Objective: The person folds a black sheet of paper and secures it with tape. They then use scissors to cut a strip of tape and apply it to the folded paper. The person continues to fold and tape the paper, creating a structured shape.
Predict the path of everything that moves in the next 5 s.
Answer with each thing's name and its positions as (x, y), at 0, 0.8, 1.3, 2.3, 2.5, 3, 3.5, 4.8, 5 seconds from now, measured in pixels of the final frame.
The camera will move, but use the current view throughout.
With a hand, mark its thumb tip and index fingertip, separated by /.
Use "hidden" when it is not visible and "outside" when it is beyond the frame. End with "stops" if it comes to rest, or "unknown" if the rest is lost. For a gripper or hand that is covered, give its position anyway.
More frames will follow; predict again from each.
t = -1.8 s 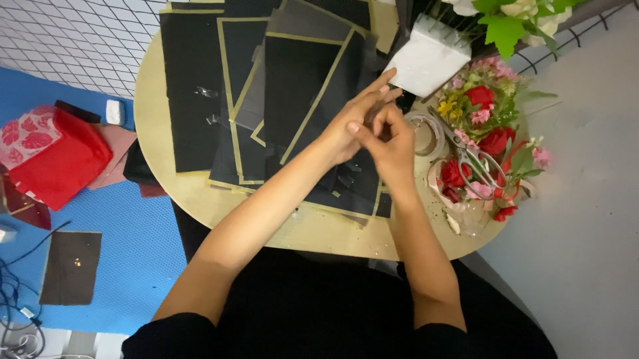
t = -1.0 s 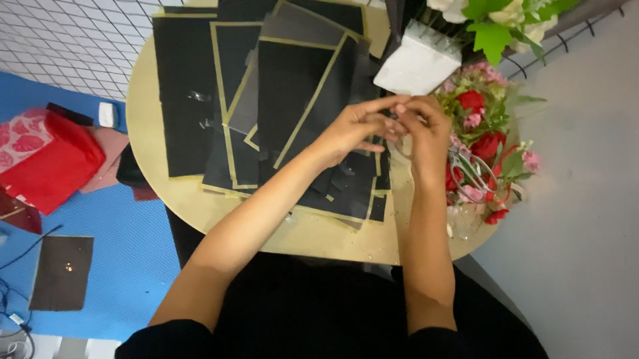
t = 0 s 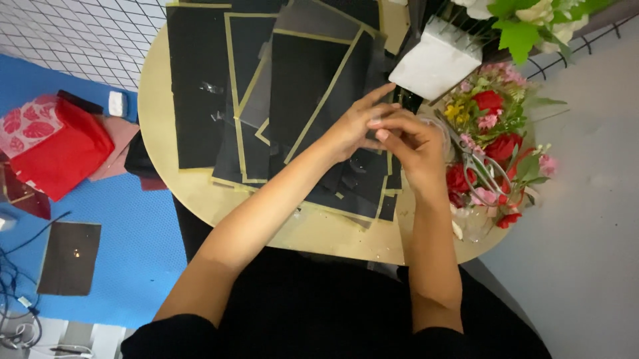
left hand: (388, 103)/(391, 82) (391, 99)/(401, 96) (399, 108)/(401, 90) (385, 85)/(396, 51) (364, 64)/(386, 36) (377, 80)/(386, 67) (381, 81)/(388, 65) (361, 70)/(384, 53) (365, 73)/(385, 71)
right hand: (378, 135)/(375, 127) (368, 123)/(368, 113) (373, 121)/(385, 96) (416, 130)/(415, 126) (390, 126)/(394, 128) (351, 142)/(351, 142) (349, 139)/(360, 143) (378, 142)/(381, 138) (336, 151)/(338, 150)

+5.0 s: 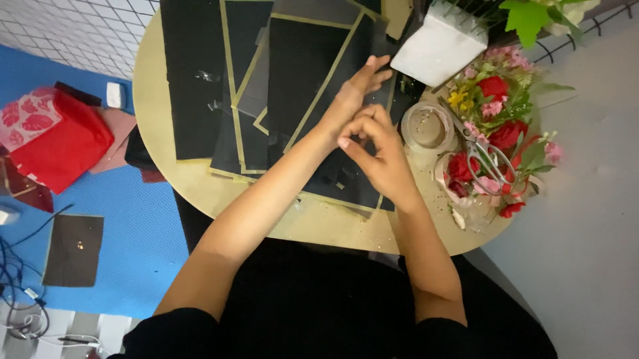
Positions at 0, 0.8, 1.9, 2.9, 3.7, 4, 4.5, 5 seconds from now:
silver scissors: (480, 158) (480, 158) (477, 159) (413, 120) (420, 116) (412, 115) (396, 123) (421, 128)
tape roll with white core: (427, 127) (427, 127) (440, 115) (398, 89) (412, 92) (408, 88) (395, 94) (409, 89)
left hand: (370, 62)/(390, 60) (372, 75)/(383, 73) (424, 103)/(414, 99) (377, 115)/(390, 109) (382, 122)/(400, 115) (388, 114)/(398, 116) (378, 105)/(383, 115) (375, 115)/(390, 119)
right hand: (339, 142)/(342, 140) (339, 140)/(343, 139) (475, 159)/(485, 146) (359, 131)/(413, 91) (372, 123)/(427, 94) (369, 114)/(415, 104) (364, 108)/(387, 115) (365, 121)/(427, 104)

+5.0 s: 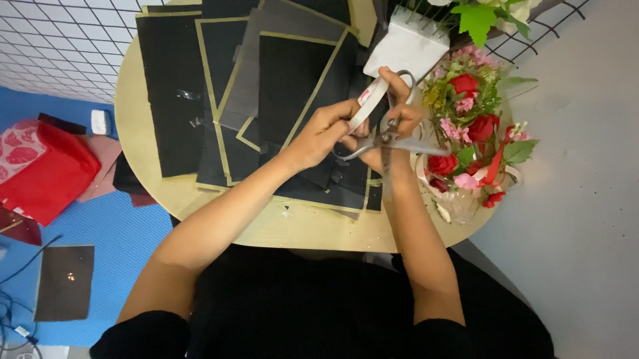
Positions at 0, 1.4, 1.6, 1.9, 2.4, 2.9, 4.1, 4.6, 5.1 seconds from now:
silver scissors: (387, 138) (410, 123) (399, 127) (396, 125) (393, 125) (387, 132) (380, 119) (423, 104) (431, 92)
tape roll with white core: (367, 104) (377, 143) (372, 151) (371, 153) (379, 158) (375, 161) (378, 167) (395, 147) (382, 117)
left hand: (346, 128)/(360, 131) (365, 140)/(372, 128) (363, 152)/(365, 150) (360, 154)/(361, 156) (364, 149)/(360, 159) (362, 154)/(361, 161) (368, 149)/(369, 152) (357, 117)/(359, 123) (386, 86)/(381, 44)
right hand: (337, 134)/(393, 113) (380, 167)/(388, 107) (388, 164)/(381, 122) (387, 165)/(381, 126) (389, 163)/(378, 127) (384, 166)/(366, 123) (410, 147)/(374, 121) (445, 132)/(388, 122) (390, 108)/(389, 100)

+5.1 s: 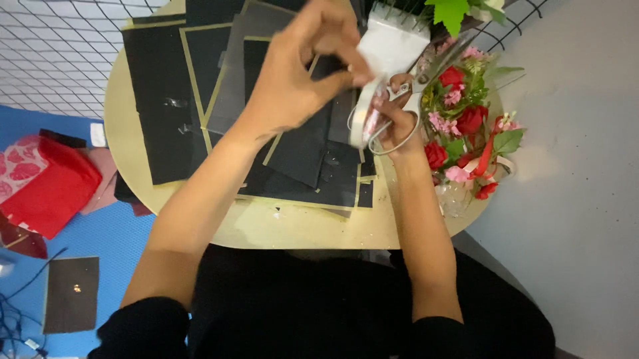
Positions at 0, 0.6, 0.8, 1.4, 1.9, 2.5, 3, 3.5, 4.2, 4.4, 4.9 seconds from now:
silver scissors: (417, 88) (381, 105) (401, 115) (429, 100) (418, 102) (444, 88) (434, 100) (436, 98) (431, 106) (434, 106) (448, 100)
tape roll with white core: (367, 113) (347, 116) (338, 112) (323, 125) (333, 124) (337, 116) (333, 112) (332, 111) (340, 112) (336, 111) (347, 101)
left hand: (364, 80)/(353, 38) (374, 34)/(380, 23) (369, 19)/(374, 40) (353, 14)/(359, 28) (373, 33)/(377, 56) (356, 69)/(394, 14) (373, 51)/(379, 47) (363, 81)/(387, 50) (372, 63)/(375, 23) (369, 52)/(369, 39) (378, 80)/(378, 44)
right hand: (378, 105)/(376, 97) (362, 110)/(366, 114) (380, 133)/(381, 121) (449, 141)/(416, 85) (450, 139)/(412, 91) (452, 124)/(440, 75) (457, 150)/(430, 88) (446, 145)/(431, 89) (444, 152)/(421, 102) (455, 142)/(429, 96) (457, 138)/(438, 95)

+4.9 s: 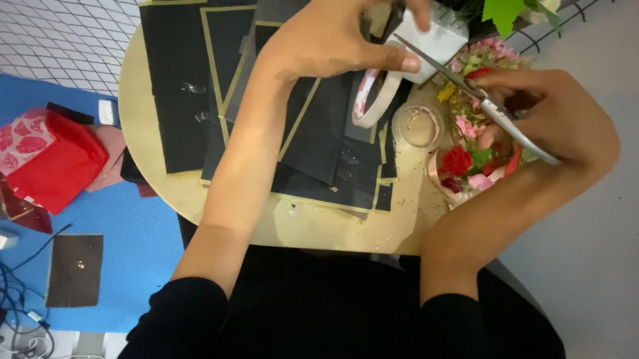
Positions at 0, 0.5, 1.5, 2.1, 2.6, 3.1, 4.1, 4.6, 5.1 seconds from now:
silver scissors: (479, 96) (488, 82) (479, 76) (457, 77) (445, 69) (410, 71) (351, 101) stops
tape roll with white core: (377, 92) (385, 67) hidden hidden (376, 64) (352, 87) (314, 86) stops
left hand: (414, 70)/(418, 31) (418, 36)/(415, 29) (425, 7)/(433, 5) (420, 4)/(410, 16) (404, 6)/(394, 5) (375, 16)/(374, 16) outside outside outside/(435, 7)
right hand: (485, 137)/(469, 90) (476, 148)/(487, 69) (455, 129)/(481, 75) (439, 120)/(466, 67) (430, 112)/(456, 65) (400, 99)/(417, 83) (437, 24)/(435, 25) (449, 50)/(446, 58) (327, 116)/(326, 117)

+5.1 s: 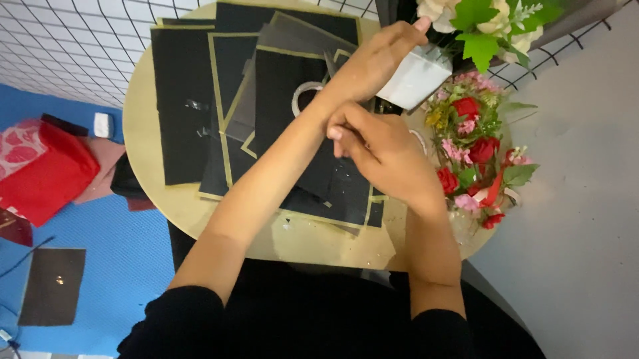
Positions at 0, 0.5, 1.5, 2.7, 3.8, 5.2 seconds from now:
left hand: (417, 33)/(426, 45) (407, 30)/(418, 38) outside/(433, 19) (397, 14)/(428, 13) (372, 15)/(412, 2) (381, 5)/(416, 26)
right hand: (333, 132)/(332, 133) (331, 120)/(335, 121) (468, 57)/(471, 55) (313, 127)/(314, 120) (347, 101)/(381, 98) (294, 140)/(300, 136)

